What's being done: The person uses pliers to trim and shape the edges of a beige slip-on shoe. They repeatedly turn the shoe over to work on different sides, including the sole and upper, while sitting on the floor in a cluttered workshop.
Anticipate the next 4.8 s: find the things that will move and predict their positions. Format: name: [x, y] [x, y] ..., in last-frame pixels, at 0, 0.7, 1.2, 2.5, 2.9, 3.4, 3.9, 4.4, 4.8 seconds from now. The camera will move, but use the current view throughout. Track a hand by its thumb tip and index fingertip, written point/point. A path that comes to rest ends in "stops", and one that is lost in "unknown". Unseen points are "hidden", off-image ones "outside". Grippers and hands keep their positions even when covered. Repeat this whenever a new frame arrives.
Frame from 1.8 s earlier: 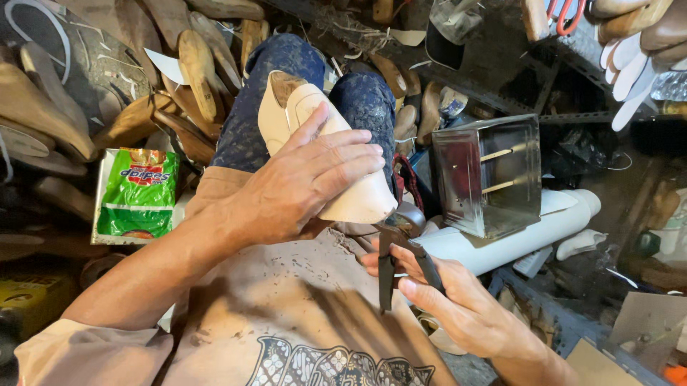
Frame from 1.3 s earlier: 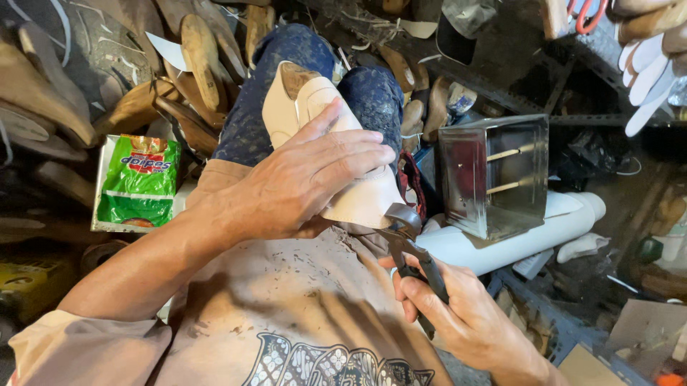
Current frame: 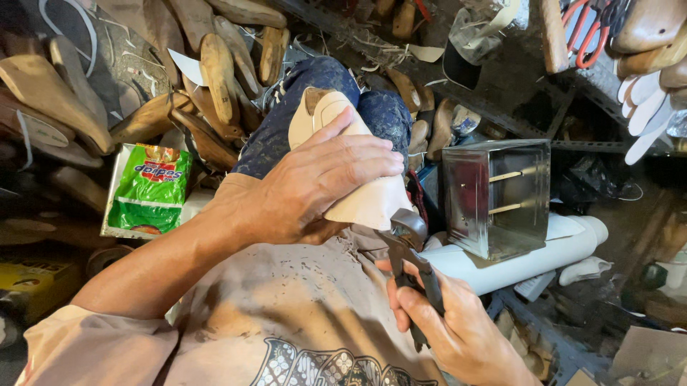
beige slip-on shoe on a wooden last: [346, 161] [335, 153] [329, 121] [316, 147] [327, 185] [336, 174] [358, 158] stops
dark metal lasting pliers: [410, 266] [376, 231] [381, 193] [374, 225] [387, 251] stops
wooden-handled cobbler's hammer: [553, 32] [553, 32] [553, 32] [553, 32] [553, 32] [545, 6] [617, 25] [483, 101] [458, 100]
left hand: [349, 228]/[393, 166] [342, 212]/[369, 139] [330, 163]/[354, 98] [353, 195]/[359, 144] [340, 259]/[366, 237] [371, 261]/[381, 227] [391, 110]/[384, 88] [387, 116]/[395, 94] [384, 112]/[393, 92]
right hand: [403, 287]/[395, 305] [367, 234]/[365, 232] [365, 206]/[357, 191] [366, 243]/[366, 230] [535, 90]/[550, 65] [544, 13]/[567, 6] [533, 92]/[536, 80] [431, 154]/[437, 151] [410, 154]/[418, 151]

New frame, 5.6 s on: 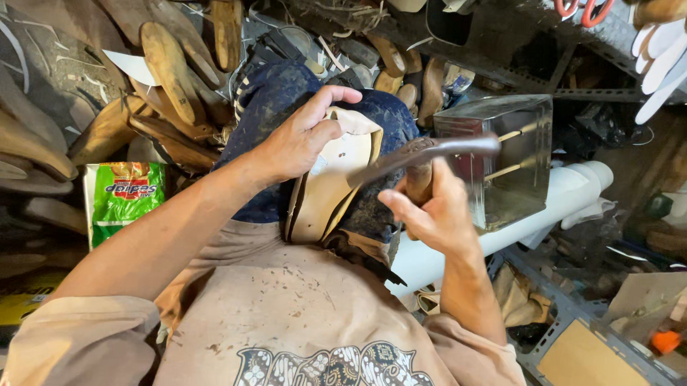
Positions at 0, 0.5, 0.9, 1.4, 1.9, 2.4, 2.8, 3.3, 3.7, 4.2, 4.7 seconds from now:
beige slip-on shoe on a wooden last: [331, 177] [335, 178] [330, 181] [330, 182] [330, 173] [332, 159] [336, 156] [334, 172] [336, 175] [327, 171] [326, 177]
wooden-handled cobbler's hammer: [421, 163] [428, 173] [370, 219] stops
left hand: [338, 133]/[356, 102] [334, 99]/[359, 93] [356, 128]/[350, 94] [351, 128]/[351, 92] [350, 124]/[350, 88] [346, 125]/[348, 92] [350, 123]/[349, 90] [352, 131]/[352, 98] [354, 136]/[361, 84] [349, 138]/[355, 84] [347, 136]/[351, 86]
right hand: [396, 181]/[409, 177] [394, 157]/[389, 148] [453, 172]/[446, 162] outside outside outside outside outside [385, 130]/[385, 128] [368, 137]/[369, 135] [363, 135]/[365, 135]

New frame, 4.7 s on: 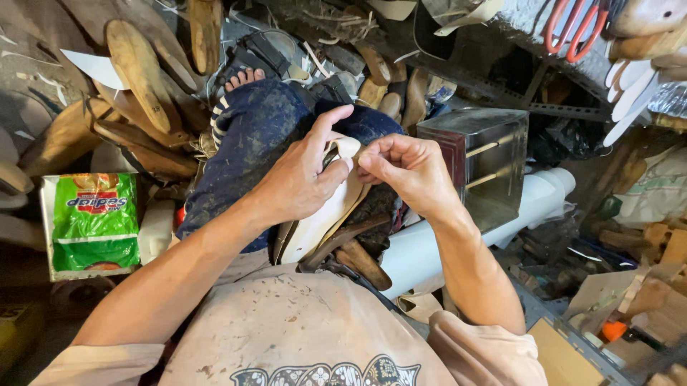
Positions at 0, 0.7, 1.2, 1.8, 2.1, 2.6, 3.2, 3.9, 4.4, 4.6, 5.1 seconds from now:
beige slip-on shoe on a wooden last: [322, 204] [327, 210] [330, 208] [329, 211] [340, 220] [316, 224] [311, 227] [296, 211] [316, 218] [315, 222] [318, 187]
dark metal lasting pliers: [360, 286] [360, 286] [360, 286] [360, 286] [360, 286] [360, 286] [354, 278] [395, 266] [384, 262] stops
wooden-handled cobbler's hammer: [350, 250] [436, 260] [471, 236] [493, 184] [603, 14] [581, 64] [581, 64] [581, 64] [581, 64] [581, 64] hidden
left hand: [345, 162]/[350, 107] [344, 170]/[352, 113] [345, 178]/[356, 112] [346, 198]/[347, 130] [327, 243]/[333, 185] [288, 273]/[355, 185] [279, 264]/[348, 191] [267, 236]/[327, 174] [240, 215]/[344, 186] [248, 222]/[343, 188] [321, 219]/[336, 169]
right hand: [361, 159]/[363, 159] [408, 267]/[418, 247] [429, 236]/[418, 203] [452, 178]/[443, 169] [557, 35]/[580, 17] [513, 84]/[546, 49] [367, 261]/[363, 251] [385, 255]/[377, 234] [369, 258]/[364, 232] [368, 257]/[363, 233] [370, 274]/[360, 254]

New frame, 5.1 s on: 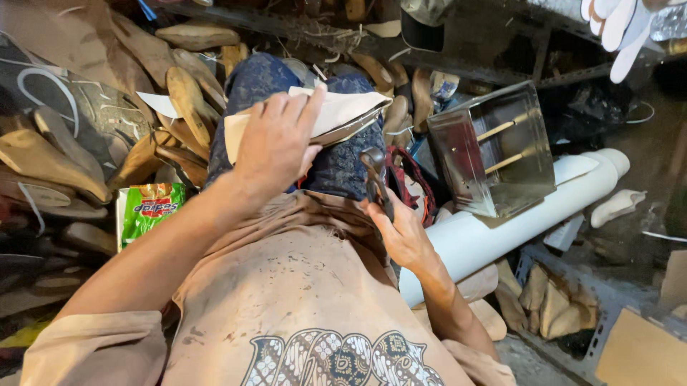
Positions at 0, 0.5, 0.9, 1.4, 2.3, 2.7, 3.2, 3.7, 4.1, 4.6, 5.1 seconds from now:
beige slip-on shoe on a wooden last: [311, 120] [305, 140] [302, 147] [303, 146] [315, 124] [314, 113] [307, 122] [311, 126] [311, 127] [310, 125] [311, 121]
dark metal lasting pliers: [377, 184] [369, 188] [369, 197] [369, 194] [362, 152] [357, 138] [357, 162] [358, 156] [367, 127] [367, 129] [362, 117]
left hand: [321, 157]/[320, 97] [326, 150]/[334, 111] [327, 148]/[335, 122] [343, 172]/[334, 116] [329, 142]/[343, 99] [320, 122]/[342, 92] [329, 143]/[345, 100] [350, 117]/[337, 110] [344, 113]/[334, 109] [328, 124]/[338, 106] [331, 131]/[348, 104]
right hand: [374, 207]/[365, 196] [371, 211]/[374, 186] [374, 221]/[374, 208] [377, 219]/[379, 196] [366, 179]/[366, 187] [357, 157]/[354, 162] [360, 179]/[359, 176] [364, 180]/[364, 195] [373, 161]/[386, 131] [367, 163]/[382, 134] [362, 154]/[373, 121]

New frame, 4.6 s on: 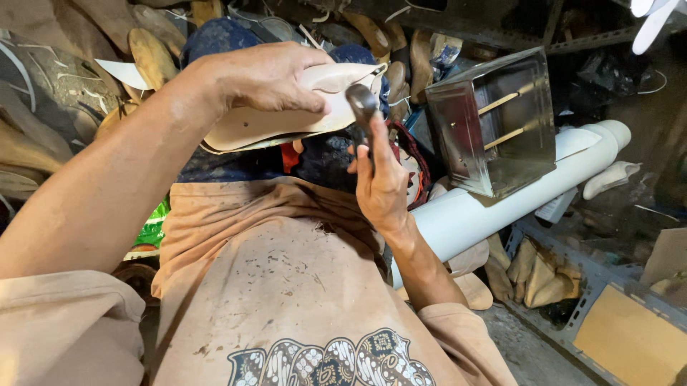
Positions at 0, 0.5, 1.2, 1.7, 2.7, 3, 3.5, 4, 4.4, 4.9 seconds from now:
beige slip-on shoe on a wooden last: [298, 107] [300, 102] [351, 86] [279, 107] [288, 123] [285, 118] [287, 116] [294, 85] stops
dark metal lasting pliers: [365, 118] [361, 104] [402, 169] [316, 177] [319, 198] [322, 202] [323, 188] [325, 141] [320, 141] [321, 165]
left hand: [320, 108]/[331, 84] [323, 115]/[342, 81] [350, 117]/[344, 50] [261, 143]/[245, 105] [268, 162]/[258, 136] [265, 154]/[254, 128] [266, 155]/[255, 129] [258, 118]/[254, 76] [255, 117]/[255, 74] [261, 125]/[256, 85]
right hand: [364, 151]/[382, 120] [359, 142]/[371, 105] [383, 188]/[379, 177] [317, 199]/[307, 174] [323, 217]/[320, 199] [324, 219]/[327, 194] [326, 212]/[324, 197] [331, 154]/[334, 139] [327, 157]/[331, 146] [331, 180]/[334, 167]

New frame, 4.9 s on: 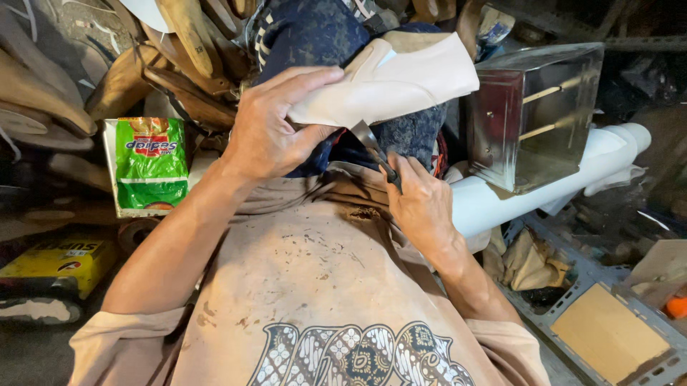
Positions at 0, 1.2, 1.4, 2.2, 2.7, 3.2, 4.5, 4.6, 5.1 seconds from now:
beige slip-on shoe on a wooden last: [384, 81] [383, 75] [380, 74] [359, 82] [371, 136] [373, 134] [337, 127] stops
dark metal lasting pliers: [376, 154] [389, 118] [380, 112] [521, 204] [436, 152] [434, 145] stops
left hand: [338, 117]/[342, 72] [339, 86]/[325, 68] [334, 86]/[333, 56] [329, 119]/[335, 58] [353, 173]/[376, 141] [339, 154]/[380, 135] [268, 86]/[352, 72] [267, 88]/[349, 76] [268, 96]/[350, 86]
right hand: [385, 172]/[389, 158] [390, 146]/[405, 123] [387, 142]/[399, 116] [419, 201]/[462, 196] [419, 149]/[416, 153] [411, 142]/[413, 141] [414, 137]/[415, 137] stops

